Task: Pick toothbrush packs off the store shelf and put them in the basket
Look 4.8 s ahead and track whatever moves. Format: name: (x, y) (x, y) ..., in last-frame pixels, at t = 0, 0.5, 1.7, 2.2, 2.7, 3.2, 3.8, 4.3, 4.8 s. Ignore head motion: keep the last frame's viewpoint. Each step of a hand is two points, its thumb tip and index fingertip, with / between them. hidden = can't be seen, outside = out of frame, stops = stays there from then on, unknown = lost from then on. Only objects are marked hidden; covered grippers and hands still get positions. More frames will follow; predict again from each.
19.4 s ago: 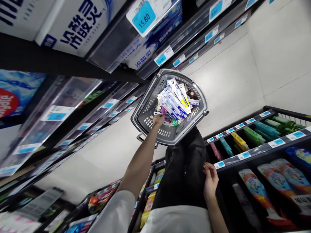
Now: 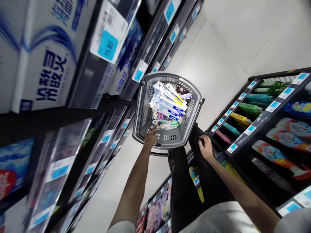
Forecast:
left hand: (156, 138)/(158, 134) (165, 148)/(170, 145) unknown
right hand: (200, 141)/(199, 139) (204, 149)/(203, 145) unknown

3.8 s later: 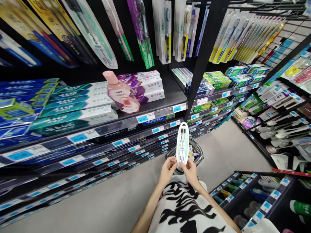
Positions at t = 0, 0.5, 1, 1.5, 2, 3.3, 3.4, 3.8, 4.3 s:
white and mint twin toothbrush pack: (183, 144) (183, 144) (182, 145) (183, 146) (180, 148) (171, 150) (171, 151) (170, 150) (169, 149)
left hand: (177, 163)/(176, 159) (177, 164)/(177, 159) (178, 164)/(177, 161) (179, 166)/(179, 162) (178, 165)/(178, 157) (166, 162)/(170, 161) (166, 162)/(170, 161) (165, 161)/(169, 157) (164, 161)/(167, 157)
right hand: (180, 162)/(180, 159) (180, 162)/(181, 159) (180, 163)/(181, 160) (181, 164)/(181, 161) (182, 163)/(181, 162) (178, 174)/(173, 172) (178, 174)/(173, 172) stops

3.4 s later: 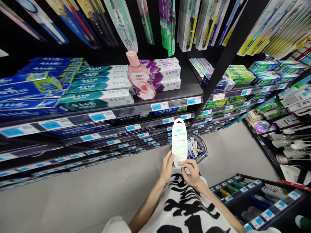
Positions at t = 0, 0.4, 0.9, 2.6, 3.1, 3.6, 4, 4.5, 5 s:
right hand: (184, 166)/(181, 164) (184, 166)/(180, 163) (183, 165)/(178, 163) (182, 165)/(177, 162) (181, 164)/(177, 162) (180, 165)/(176, 165) (180, 167)/(176, 167) stops

